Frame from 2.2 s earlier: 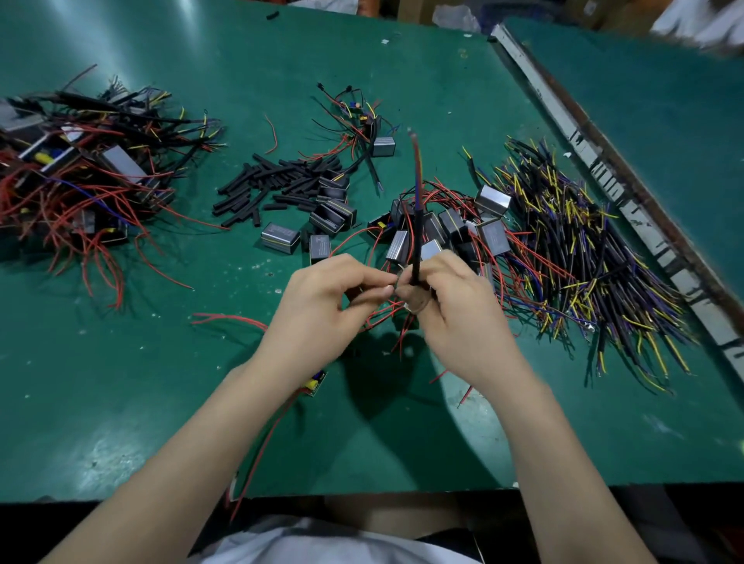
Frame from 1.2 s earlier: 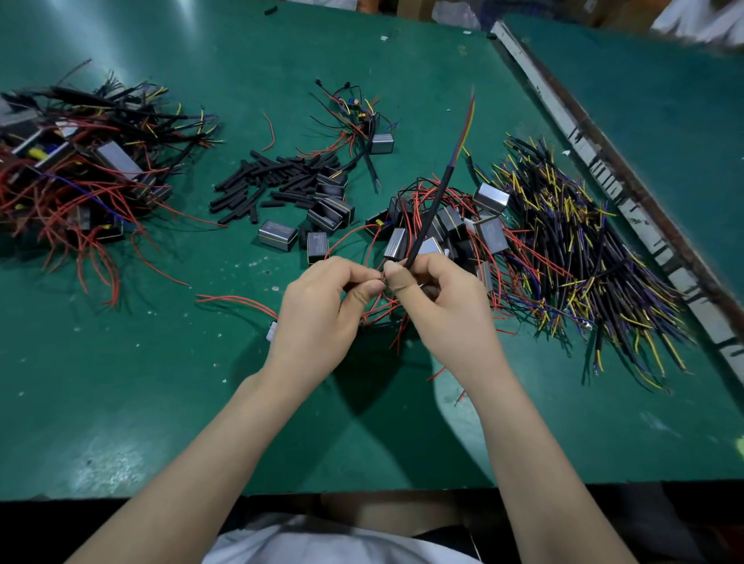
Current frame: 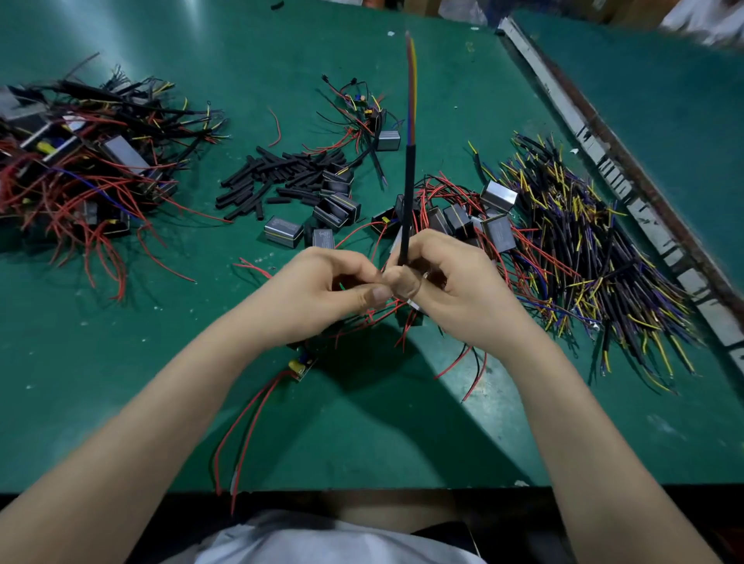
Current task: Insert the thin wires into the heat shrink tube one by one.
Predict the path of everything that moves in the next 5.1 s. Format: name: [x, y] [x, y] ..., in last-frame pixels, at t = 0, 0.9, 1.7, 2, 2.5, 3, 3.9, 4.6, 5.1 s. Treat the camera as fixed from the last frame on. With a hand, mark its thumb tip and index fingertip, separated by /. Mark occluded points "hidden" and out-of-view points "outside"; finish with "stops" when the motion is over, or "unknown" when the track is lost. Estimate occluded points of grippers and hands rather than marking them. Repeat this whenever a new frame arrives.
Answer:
black sleeved cable with yellow and purple wires: [409, 180] [440, 173] [466, 203] [466, 200] [399, 200] [456, 199] [396, 200] [455, 194] [404, 184]
red wire harness with circuit board: [301, 363] [311, 366] [327, 364] [325, 367] [294, 375] [332, 367] [318, 384] [324, 374] [322, 381]
left hand: [396, 293]/[385, 298] [385, 274]/[389, 278] [384, 263]/[393, 268] [387, 272]/[393, 274] [378, 290]/[375, 301] [375, 261]/[382, 267] [391, 293]/[398, 301] [393, 278]/[394, 284] [379, 280]/[386, 281]
right hand: [386, 268]/[388, 274] [400, 264]/[401, 250] [405, 272]/[406, 252] [408, 269]/[413, 247] [380, 274]/[382, 263] [391, 268]/[409, 253] [393, 280]/[396, 255] [410, 274]/[419, 251] [389, 279]/[398, 258]

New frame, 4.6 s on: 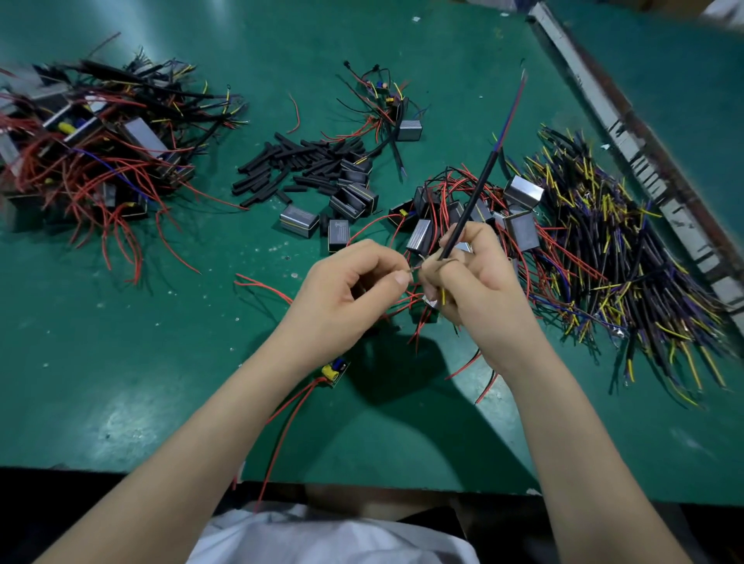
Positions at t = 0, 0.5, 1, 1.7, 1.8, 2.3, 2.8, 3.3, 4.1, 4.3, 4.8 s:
black sleeved cable with yellow and purple wires: [480, 186] [426, 174] [376, 160] [462, 153] [469, 150] [491, 110] [487, 184] [455, 200] [448, 208] [475, 197] [498, 236]
red wire harness with circuit board: [335, 367] [332, 374] [319, 359] [334, 360] [333, 361] [325, 382] [341, 367] [338, 366] [328, 373] stops
left hand: [410, 273]/[411, 279] [395, 274]/[402, 275] [407, 290]/[410, 297] [378, 246]/[386, 252] [380, 247]/[389, 253] [410, 290]/[419, 299] [381, 262]/[391, 255] [386, 269]/[397, 260] [372, 262]/[391, 268] [372, 267]/[390, 274] [382, 268]/[383, 285]
right hand: [427, 268]/[438, 245] [406, 273]/[416, 252] [412, 254]/[414, 227] [400, 250]/[397, 253] [403, 248]/[399, 253] [425, 207]/[421, 213] [410, 242]/[405, 256] [395, 254]/[388, 272] [392, 259]/[385, 272] [388, 259]/[392, 264] [386, 270]/[375, 258]

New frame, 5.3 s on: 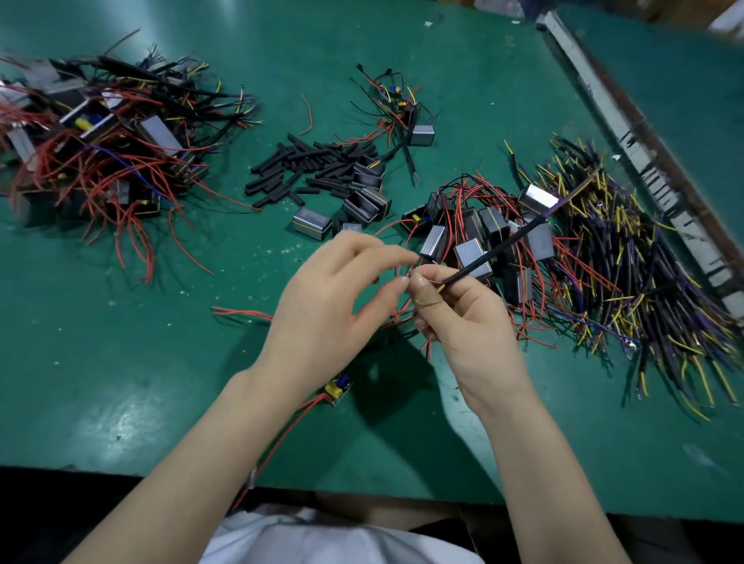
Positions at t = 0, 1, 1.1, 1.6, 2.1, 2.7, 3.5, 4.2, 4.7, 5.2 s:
black sleeved cable with yellow and purple wires: [511, 240] [530, 252] [512, 223] [495, 199] [483, 205] [419, 180] [471, 187] [427, 170] [371, 193] [419, 198]
red wire harness with circuit board: [337, 386] [332, 398] [264, 312] [321, 403] [333, 384] [304, 372] [344, 395] [339, 386] [295, 371] [308, 376]
left hand: [400, 273]/[407, 252] [402, 287]/[405, 296] [399, 287]/[405, 297] [407, 315]/[417, 311] [385, 271]/[396, 272] [389, 281]/[394, 286] [387, 267]/[398, 271] [391, 264]/[404, 267] [399, 302]/[400, 313] [372, 277]/[382, 272]
right hand: [411, 278]/[408, 276] [411, 287]/[404, 275] [416, 283]/[406, 272] [422, 273]/[420, 261] [410, 264]/[409, 260] [399, 250]/[401, 251] [405, 253]/[402, 262] [409, 253]/[415, 257] [392, 280]/[398, 282] [379, 252]/[392, 275]

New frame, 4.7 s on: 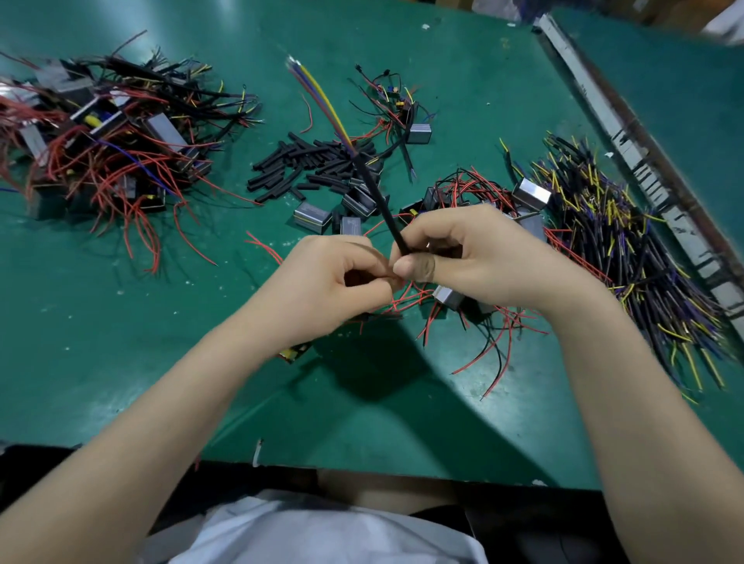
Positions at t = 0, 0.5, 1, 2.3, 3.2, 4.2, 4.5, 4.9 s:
black sleeved cable with yellow and purple wires: [367, 180] [413, 186] [454, 192] [473, 160] [460, 173] [459, 248] [465, 253] [467, 259]
red wire harness with circuit board: [295, 351] [308, 355] [304, 355] [318, 355] [317, 358] [342, 308] [344, 309] [348, 311]
left hand: [394, 286]/[396, 295] [369, 262]/[379, 256] [373, 276]/[382, 269] [390, 280]/[391, 270] [402, 267]/[393, 269] [392, 287]/[390, 278] [392, 290]/[394, 277] [397, 296]/[400, 288]
right hand: [388, 264]/[393, 264] [376, 239]/[388, 260] [403, 245]/[409, 248] [414, 233]/[419, 230] [416, 240]/[410, 235] [421, 254]/[426, 265] [422, 260]/[425, 265] [424, 267]/[426, 271]

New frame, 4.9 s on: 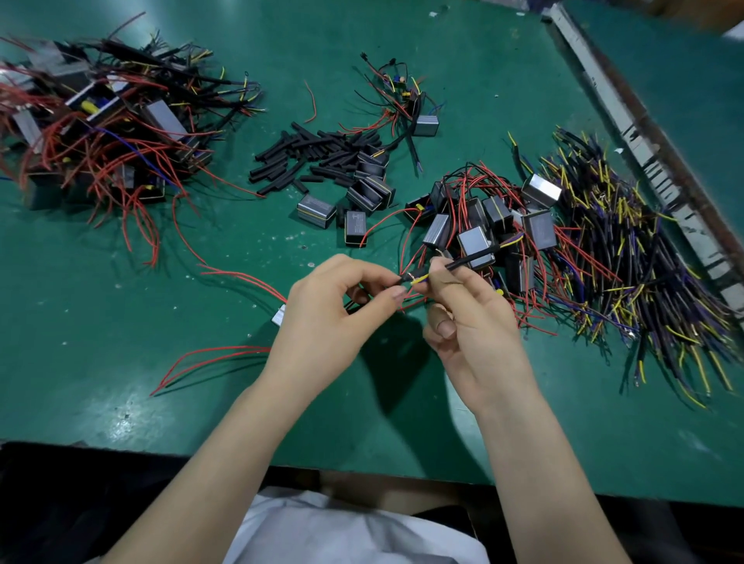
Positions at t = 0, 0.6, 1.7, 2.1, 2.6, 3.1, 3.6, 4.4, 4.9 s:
black sleeved cable with yellow and purple wires: [474, 256] [472, 257] [504, 286] [489, 284] [471, 270] [487, 290] [487, 285] [473, 276] [475, 272]
red wire harness with circuit board: [351, 308] [344, 309] [271, 322] [245, 328] [266, 339] [269, 324] [246, 335] [247, 331] [276, 340]
left hand: [402, 292]/[405, 285] [395, 292]/[398, 286] [388, 287]/[397, 283] [379, 286]/[380, 289] [365, 275]/[368, 278] [378, 275]/[384, 278] [372, 274]/[375, 276] [381, 286]/[385, 287] [382, 272]/[383, 274]
right hand: [430, 263]/[432, 267] [423, 268]/[427, 267] [396, 289]/[407, 279] [393, 277]/[410, 267] [382, 280]/[403, 260] [391, 274]/[424, 249] [393, 282]/[417, 252] [398, 282]/[423, 247] [400, 286]/[425, 238]

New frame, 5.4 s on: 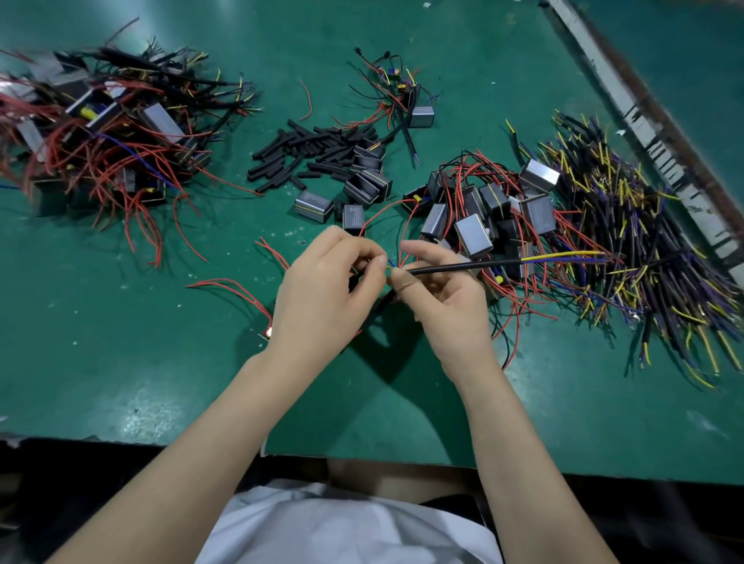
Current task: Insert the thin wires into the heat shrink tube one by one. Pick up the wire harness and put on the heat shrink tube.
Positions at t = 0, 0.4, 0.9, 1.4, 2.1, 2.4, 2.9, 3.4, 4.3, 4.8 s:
black sleeved cable with yellow and purple wires: [482, 264] [474, 256] [467, 271] [482, 274] [489, 295] [490, 284] [476, 301] [490, 278] [417, 167] outside
red wire harness with circuit board: [270, 333] [269, 337] [272, 348] [333, 323] [347, 307] [342, 281] [268, 290] [358, 302] [333, 270] [185, 53]
left hand: [377, 257]/[379, 258] [370, 261]/[373, 266] [364, 274]/[368, 274] [348, 289]/[346, 288] [379, 274]/[380, 262] [386, 271]/[386, 262] [384, 275]/[384, 269] [369, 268]/[367, 266] [340, 268]/[341, 263] outside/[185, 30]
right hand: [390, 270]/[397, 247] [388, 275]/[383, 277] [386, 276]/[383, 279] [398, 271]/[390, 272] [398, 271]/[389, 274] [399, 270]/[392, 268] [394, 279]/[391, 276] [446, 252]/[426, 259] [420, 153]/[426, 129] [325, 61]/[313, 64]

